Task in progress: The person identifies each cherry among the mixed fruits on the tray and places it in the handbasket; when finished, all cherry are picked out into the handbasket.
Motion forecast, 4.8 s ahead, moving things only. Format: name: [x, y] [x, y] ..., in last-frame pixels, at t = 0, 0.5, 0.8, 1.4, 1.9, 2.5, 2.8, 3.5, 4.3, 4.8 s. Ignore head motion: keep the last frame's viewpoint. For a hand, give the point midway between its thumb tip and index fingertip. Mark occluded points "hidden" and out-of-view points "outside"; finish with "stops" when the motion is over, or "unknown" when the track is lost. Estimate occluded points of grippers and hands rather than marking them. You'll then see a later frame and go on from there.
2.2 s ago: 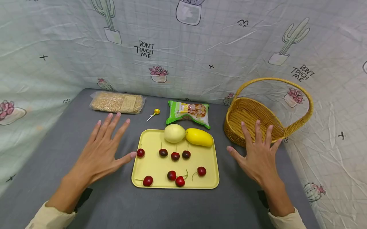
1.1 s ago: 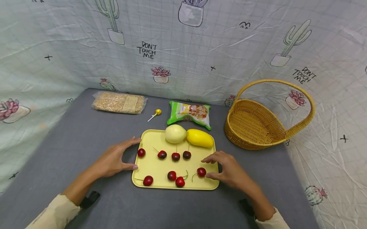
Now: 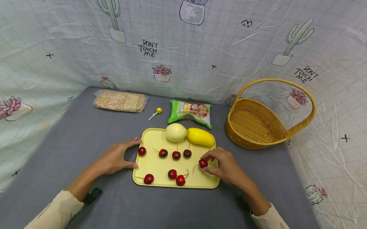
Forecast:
red cherry: [203, 163] [216, 145] [224, 137] [236, 119] [244, 110] [246, 109] [244, 115] [240, 118] stops
right hand: [201, 166] [215, 148] [223, 139] [236, 119] [244, 110] [245, 109] [243, 114] [240, 118] [248, 104] [238, 108]

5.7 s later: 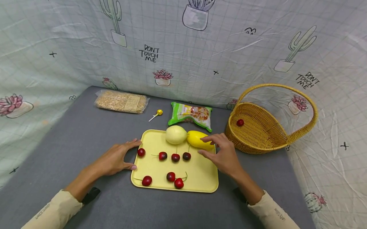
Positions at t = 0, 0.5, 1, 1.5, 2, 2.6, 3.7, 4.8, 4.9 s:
dark red cherry: [186, 156] [186, 156] [187, 156] [187, 156] [197, 149] [213, 135] [246, 116] [236, 126] [235, 127]
right hand: [199, 146] [188, 157] [184, 158] [185, 159] [195, 151] [212, 138] [246, 116] [235, 129] [235, 129]

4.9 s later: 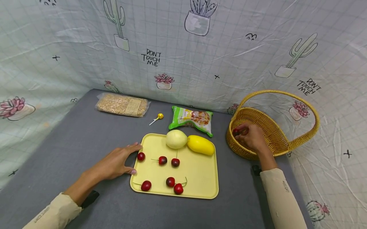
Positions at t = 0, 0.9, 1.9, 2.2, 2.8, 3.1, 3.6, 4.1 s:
red cherry: [178, 189] [178, 189] [178, 189] [178, 189] [178, 189] [178, 189] [179, 190] [183, 182]
right hand: [236, 134] [240, 125] [215, 140] [206, 151] [185, 182] [180, 192] [178, 194] [182, 186]

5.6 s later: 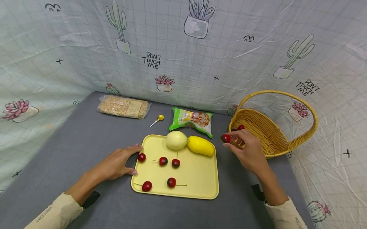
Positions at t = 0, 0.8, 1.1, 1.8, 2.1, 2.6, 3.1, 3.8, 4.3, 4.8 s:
red cherry: [226, 138] [242, 127] [245, 125] [249, 124] [249, 127] [248, 130] [248, 133] stops
right hand: [225, 141] [242, 129] [244, 126] [249, 125] [248, 128] [247, 131] [247, 126] [251, 116] [233, 122] [209, 137]

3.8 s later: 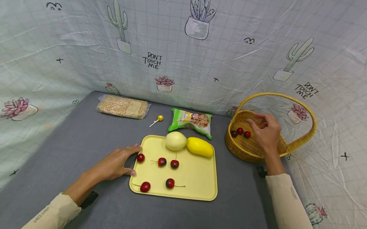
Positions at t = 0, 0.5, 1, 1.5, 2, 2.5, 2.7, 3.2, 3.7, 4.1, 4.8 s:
red cherry: [174, 164] [174, 164] [174, 164] [174, 164] [174, 164] [175, 164] [175, 163] [176, 161] [185, 149] [198, 138] [229, 125]
right hand: [251, 117] [232, 123] [209, 138] [184, 156] [173, 163] [172, 165] [173, 167] [176, 164] [184, 152] [197, 140] [229, 127]

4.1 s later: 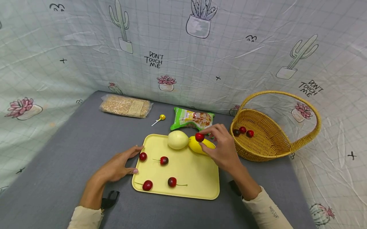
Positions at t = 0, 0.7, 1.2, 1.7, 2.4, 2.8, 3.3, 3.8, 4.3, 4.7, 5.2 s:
red cherry: [200, 137] [232, 124] [249, 124] [249, 127] [243, 133] stops
right hand: [199, 139] [231, 125] [248, 124] [248, 128] [244, 135] [242, 134] [249, 123] [242, 122] [221, 134] [202, 151] [184, 172]

